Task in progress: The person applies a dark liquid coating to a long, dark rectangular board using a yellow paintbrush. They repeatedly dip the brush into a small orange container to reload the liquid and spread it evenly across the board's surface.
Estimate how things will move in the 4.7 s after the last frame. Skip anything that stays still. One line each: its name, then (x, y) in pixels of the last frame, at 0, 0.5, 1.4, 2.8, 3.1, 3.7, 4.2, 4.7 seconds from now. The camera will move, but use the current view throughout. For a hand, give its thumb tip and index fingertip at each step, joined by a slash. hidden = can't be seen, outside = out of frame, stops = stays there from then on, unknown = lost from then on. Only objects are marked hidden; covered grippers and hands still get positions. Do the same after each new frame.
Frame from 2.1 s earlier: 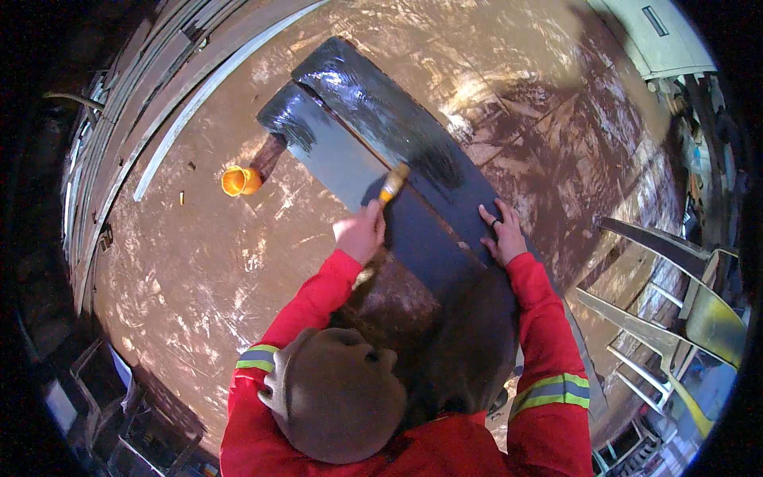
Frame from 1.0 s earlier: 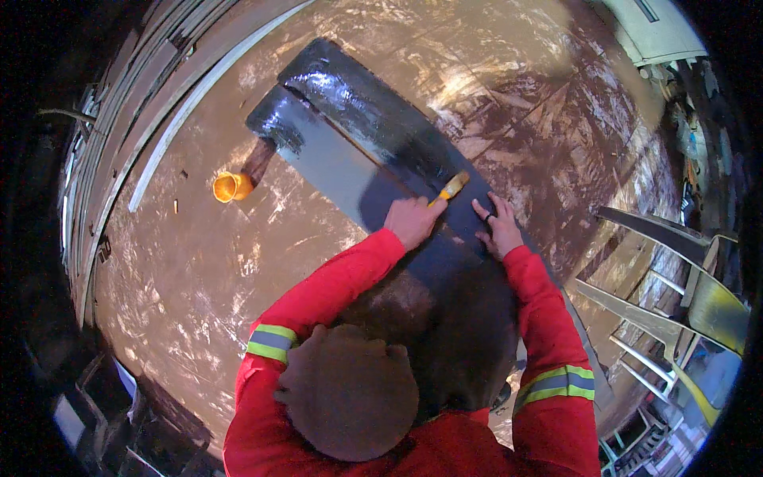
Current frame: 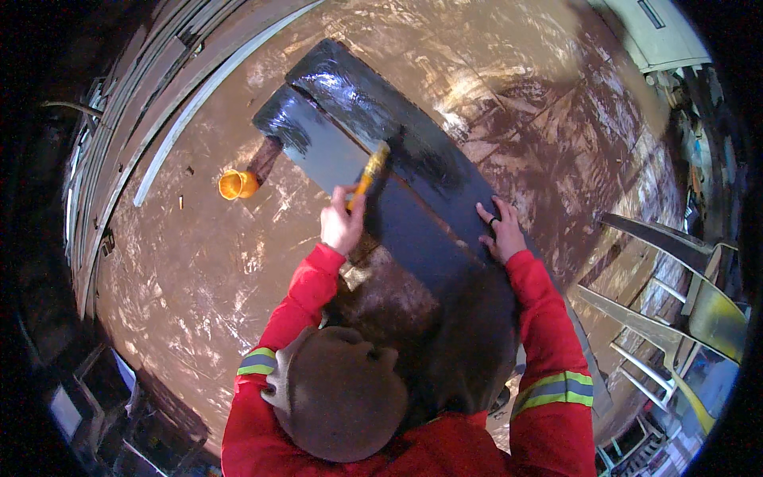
yellow paintbrush: (371, 171) (355, 163) (395, 202) (384, 177) (399, 164) (208, 198) (227, 182) (208, 192)
left hand: (360, 195)/(355, 189) (346, 185)/(344, 188) (381, 218)/(376, 217) (375, 194)/(368, 196) (386, 187)/(378, 188) (196, 204)/(192, 202) (218, 190)/(215, 187) (188, 202)/(187, 206)
right hand: (485, 240)/(478, 205) (484, 239)/(476, 205) (480, 238)/(472, 205) (482, 240)/(477, 206) (483, 239)/(476, 206) (396, 234)/(383, 209) (387, 226)/(374, 200) (385, 226)/(373, 199)

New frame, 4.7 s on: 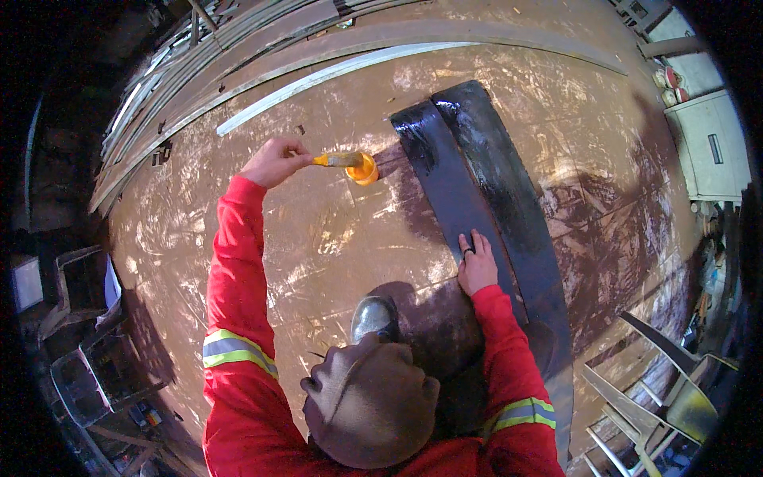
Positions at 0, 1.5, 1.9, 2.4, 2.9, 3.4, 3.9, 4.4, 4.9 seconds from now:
yellow paintbrush: (333, 160) (392, 147) (444, 210) (440, 181) (442, 213) (437, 177) (415, 175) (416, 189) (427, 160)
left hand: (309, 159)/(302, 161) (352, 176)/(357, 179) (421, 219)/(424, 213) (428, 198)/(427, 192) (425, 227)/(427, 218) (423, 203)/(422, 196) (407, 212)/(406, 204) (408, 212)/(405, 210) (417, 188)/(415, 180)

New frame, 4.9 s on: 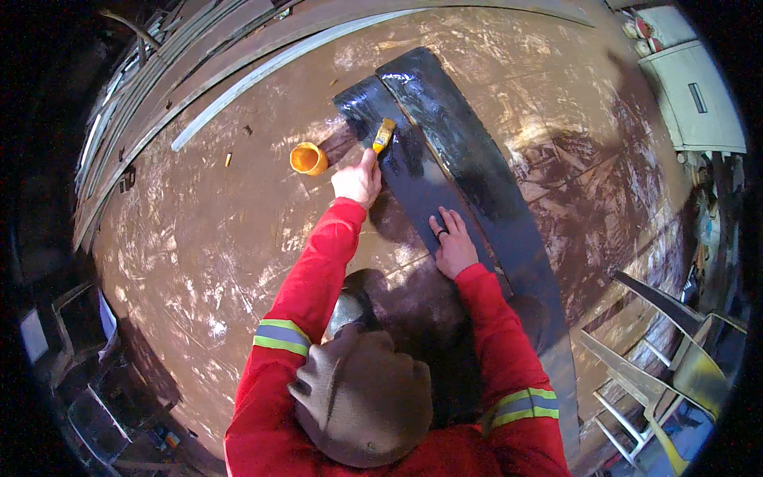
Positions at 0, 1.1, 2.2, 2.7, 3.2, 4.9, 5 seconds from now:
yellow paintbrush: (381, 138) (379, 197) (383, 157) (419, 209) (416, 177) (390, 208) (374, 201)
left hand: (375, 169)/(371, 160) (375, 224)/(371, 223) (372, 182)/(368, 180) (400, 219)/(397, 214) (405, 200)/(400, 196) (370, 227)/(376, 210) (363, 230)/(367, 211)
right hand: (443, 250)/(434, 219) (446, 248)/(434, 224) (451, 268)/(442, 238) (455, 276)/(443, 245) stops

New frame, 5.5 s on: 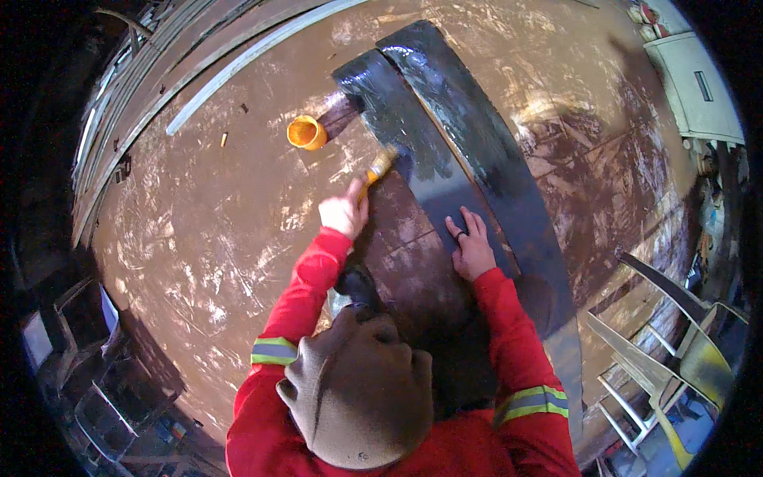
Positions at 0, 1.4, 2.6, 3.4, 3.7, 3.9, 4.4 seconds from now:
yellow paintbrush: (377, 169) (391, 181) (413, 183) (424, 148) (395, 158) (362, 120) (378, 95)
left hand: (363, 197)/(361, 184) (372, 201)/(378, 190) (394, 207)/(399, 189) (403, 172)/(411, 155) (376, 184)/(379, 169) (353, 147)/(351, 134) (368, 122)/(367, 113)

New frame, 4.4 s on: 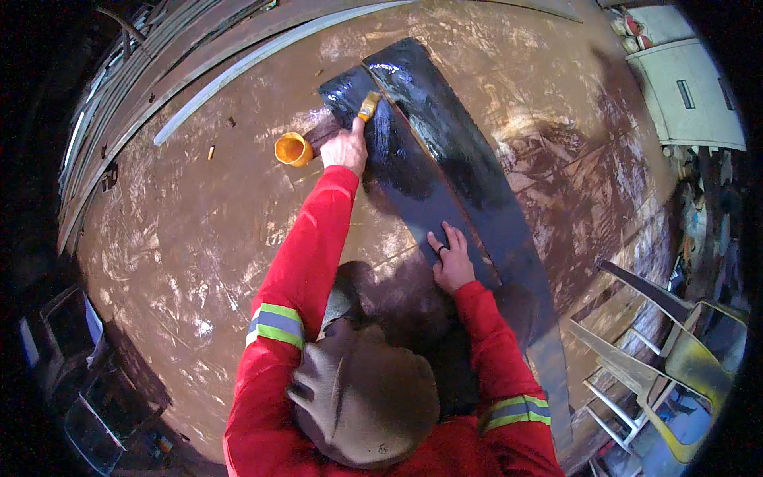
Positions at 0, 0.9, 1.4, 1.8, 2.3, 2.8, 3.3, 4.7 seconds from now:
yellow paintbrush: (366, 110) (389, 218) (278, 176) (289, 146) (281, 144) (263, 156) (249, 176) (401, 202)
left hand: (355, 135)/(355, 127) (368, 244)/(374, 226) (266, 195)/(263, 181) (272, 143)/(275, 139) (265, 147)/(260, 140) (239, 176)/(239, 175) (234, 201)/(236, 203) (384, 225)/(390, 215)
right hand: (440, 265)/(430, 236) (445, 264)/(434, 235) (444, 264)/(434, 235) (445, 263)/(432, 233) (441, 257)/(430, 231) (468, 283)/(463, 261) (469, 290)/(465, 266) (465, 305)/(461, 276)

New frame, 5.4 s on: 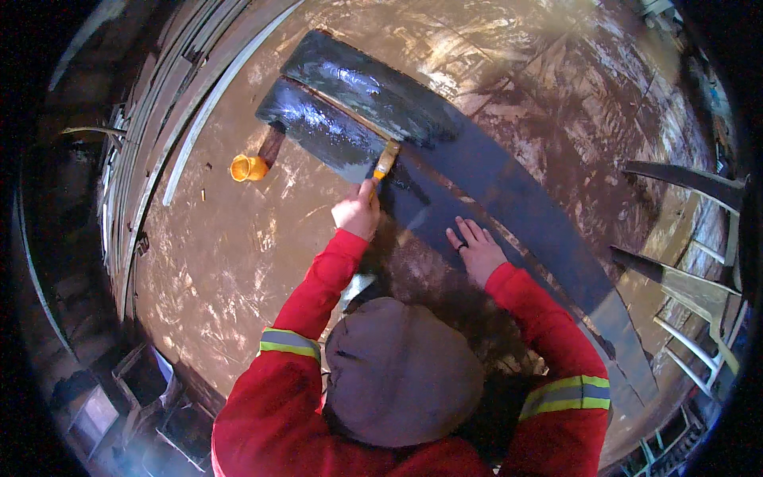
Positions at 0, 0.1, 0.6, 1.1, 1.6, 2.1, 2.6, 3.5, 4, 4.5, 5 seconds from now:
yellow paintbrush: (384, 163) (402, 189) (425, 216) (368, 200) (348, 183) (379, 205) (331, 186) (359, 190) (355, 208) (375, 222) (362, 202)
left hand: (375, 200)/(375, 187) (386, 218)/(388, 205) (398, 238)/(406, 228) (359, 225)/(355, 215) (343, 213)/(342, 209) (356, 235)/(358, 225) (328, 211)/(324, 207) (346, 221)/(349, 208) (346, 236)/(348, 227) (360, 239)/(355, 232) (349, 222)/(342, 219)

